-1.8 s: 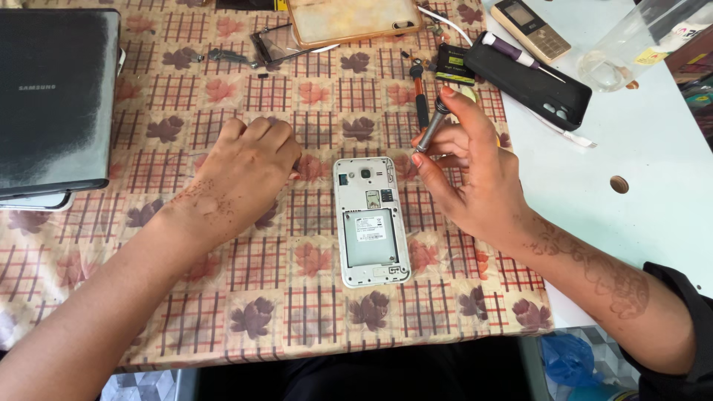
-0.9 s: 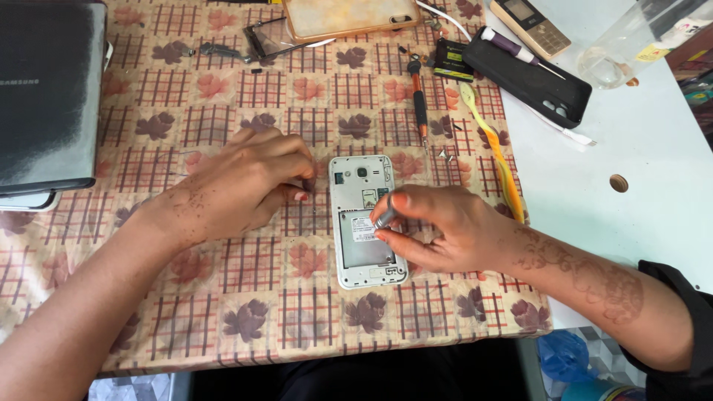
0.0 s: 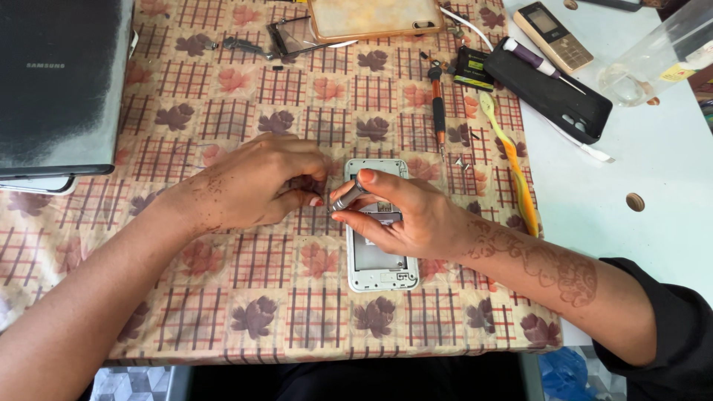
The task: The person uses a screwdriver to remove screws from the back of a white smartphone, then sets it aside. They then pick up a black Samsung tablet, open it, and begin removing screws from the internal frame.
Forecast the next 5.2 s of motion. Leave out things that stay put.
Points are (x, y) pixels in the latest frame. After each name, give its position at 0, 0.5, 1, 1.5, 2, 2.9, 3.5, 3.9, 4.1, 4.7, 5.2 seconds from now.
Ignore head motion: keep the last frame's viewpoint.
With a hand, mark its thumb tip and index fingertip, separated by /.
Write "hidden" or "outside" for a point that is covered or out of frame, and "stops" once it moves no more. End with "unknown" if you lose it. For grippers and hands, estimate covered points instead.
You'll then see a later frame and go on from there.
silver precision screwdriver: (348, 197) (352, 189) (356, 205) (352, 211) (353, 216) (368, 281) (367, 277) (367, 286) (365, 270) (364, 283) (367, 268)
left hand: (316, 205)/(330, 182) (317, 206)/(324, 190) (325, 217)/(345, 164) (329, 215)/(345, 175) (330, 216)/(342, 182) (346, 258)/(375, 203) (356, 237)/(381, 197) (356, 234)/(384, 193) (357, 237)/(384, 194) (341, 258)/(380, 199) (335, 264)/(350, 258)
right hand: (347, 228)/(352, 175) (345, 217)/(367, 150) (361, 248)/(350, 136) (360, 254)/(344, 146) (359, 262)/(344, 157) (368, 308)/(363, 279) (370, 323)/(378, 272) (361, 313)/(358, 297) (368, 282)/(364, 246) (365, 309)/(356, 280) (366, 331)/(353, 291)

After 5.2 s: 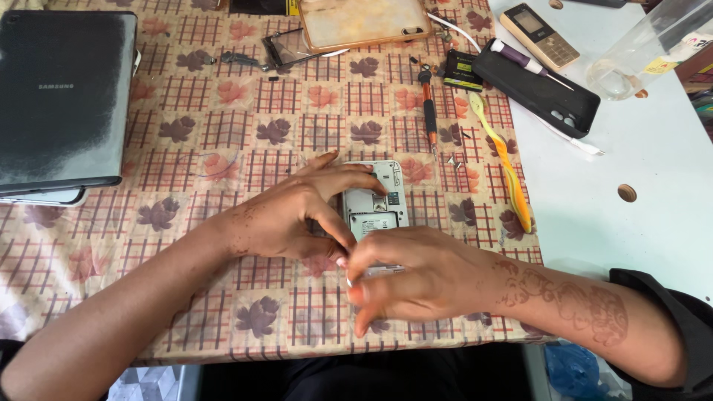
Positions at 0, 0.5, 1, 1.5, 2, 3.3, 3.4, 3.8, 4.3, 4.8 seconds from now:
silver precision screwdriver: (361, 269) (362, 252) (366, 252) (369, 266) (387, 190) (385, 183) (385, 183) (385, 183) (415, 178) (392, 187)
left hand: (333, 267)/(347, 260) (341, 258)/(354, 254) (344, 256)/(353, 252) (344, 249)/(359, 241) (296, 175)/(310, 168) (262, 161)/(287, 148) (268, 166)/(292, 151) (270, 164)/(298, 145) (361, 232)/(365, 215) (351, 217)/(354, 201)
right hand: (364, 331)/(346, 291) (371, 287)/(368, 216) (373, 291)/(368, 222) (374, 272)/(357, 254) (376, 209)/(410, 130) (378, 183)/(400, 132) (379, 183)/(400, 133) (379, 184)/(400, 131) (397, 189)/(454, 130) (379, 205)/(413, 138)

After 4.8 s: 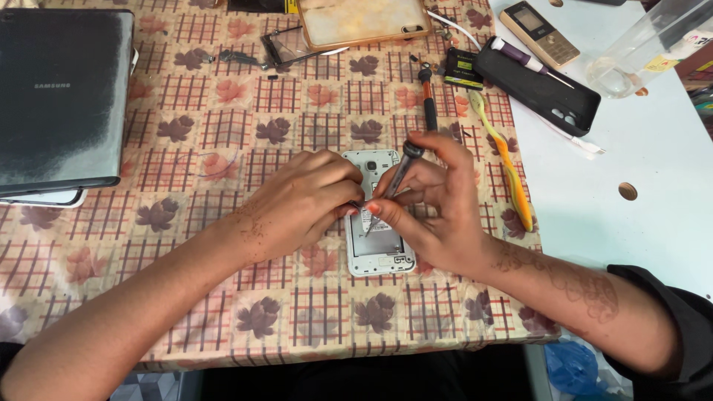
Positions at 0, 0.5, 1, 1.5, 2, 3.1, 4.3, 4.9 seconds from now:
silver precision screwdriver: (392, 187) (393, 202) (393, 203) (389, 207) (405, 182) (400, 195) (423, 250) (424, 240)
left hand: (350, 217)/(353, 202) (354, 219)/(354, 205) (352, 219)/(356, 205) (351, 219)/(357, 205) (344, 250)/(352, 235) (333, 250)/(352, 234) (337, 254)/(351, 234) (333, 250)/(352, 233)
right hand: (379, 206)/(414, 138) (377, 224)/(409, 167) (377, 227)/(410, 171) (371, 236)/(398, 177) (391, 203)/(425, 125) (399, 220)/(386, 142) (430, 275)/(432, 231) (426, 269)/(427, 219)

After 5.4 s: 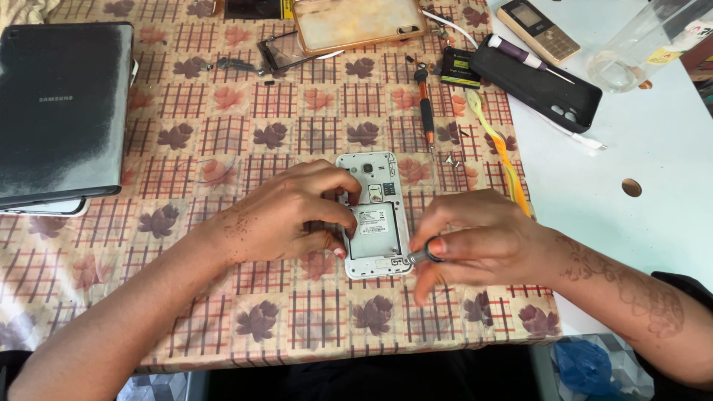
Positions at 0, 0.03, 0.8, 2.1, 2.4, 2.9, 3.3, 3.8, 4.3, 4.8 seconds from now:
silver precision screwdriver: (426, 253) (424, 252) (423, 237) (429, 238) (426, 236) (428, 245) (430, 196) (419, 212) (419, 213) (429, 197)
left hand: (332, 254)/(349, 234) (332, 253)/(349, 233) (279, 189)/(296, 169) (271, 186)/(299, 157) (289, 199)/(301, 181) (377, 223)/(373, 221) (369, 224)/(369, 215) (359, 208)/(348, 145) (357, 211)/(347, 147) (359, 214)/(350, 148)
right hand: (421, 297)/(420, 244) (422, 290)/(422, 239) (417, 291)/(422, 214) (431, 249)/(447, 212) (429, 266)/(444, 212) (427, 267)/(441, 230) (419, 222)/(458, 142) (411, 228)/(443, 190) (411, 229)/(442, 190) (416, 215)/(454, 172)

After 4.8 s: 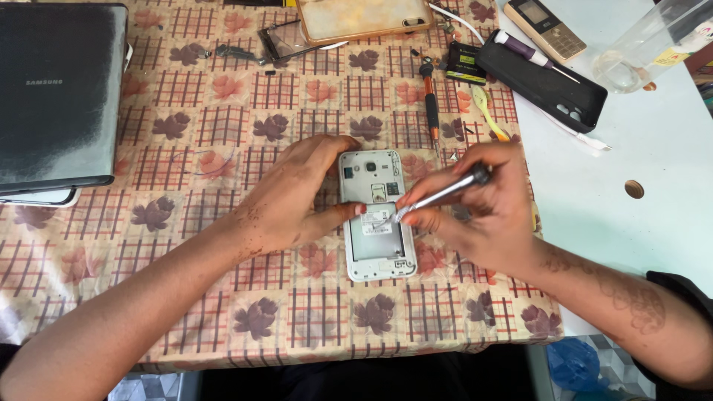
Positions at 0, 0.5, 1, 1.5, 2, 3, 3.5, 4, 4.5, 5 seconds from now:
silver precision screwdriver: (433, 197) (444, 154) (441, 156) (444, 154) (442, 153) (430, 173) (413, 158) (406, 173) (407, 150) (393, 178)
white smartphone with exposed back: (377, 215) (384, 234) stops
left hand: (360, 212)/(352, 144) (366, 234)/(360, 153) (367, 235)/(360, 155) (366, 235)/(360, 156) (367, 234)/(360, 154) (367, 236)/(377, 196) (367, 238)/(373, 195) (367, 230)/(371, 187) (287, 162)/(294, 150) (296, 173)/(300, 155)
right hand: (419, 214)/(461, 172) (430, 160)/(477, 130) (427, 159)/(469, 128) (430, 156)/(473, 128) (430, 158)/(472, 125) (411, 186)/(441, 137) (410, 168)/(408, 135) (396, 212)/(410, 131) (408, 169)/(429, 105) (390, 194)/(393, 149)

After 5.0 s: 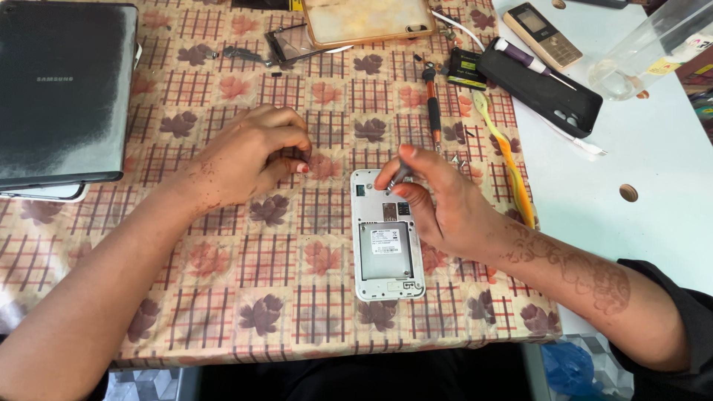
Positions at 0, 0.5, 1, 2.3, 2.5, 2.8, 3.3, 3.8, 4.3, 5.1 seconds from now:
silver precision screwdriver: (399, 176) (399, 174) (406, 158) (415, 138) (429, 132) (406, 184) (394, 194) (439, 117) stops
left hand: (302, 171)/(306, 154) (318, 180)/(321, 167) (372, 237)/(370, 222) (356, 213)/(364, 182) (354, 219)/(373, 195) (342, 223)/(376, 204) (350, 217)/(372, 201) (343, 219)/(355, 164) stops
right hand: (395, 192)/(401, 146) (394, 184)/(402, 140) (390, 178)/(412, 120) (404, 163)/(447, 99) (412, 154)/(467, 90) (398, 204)/(441, 140) (387, 218)/(419, 164) (424, 134)/(483, 72) (425, 134)/(476, 71) (422, 133)/(472, 70)

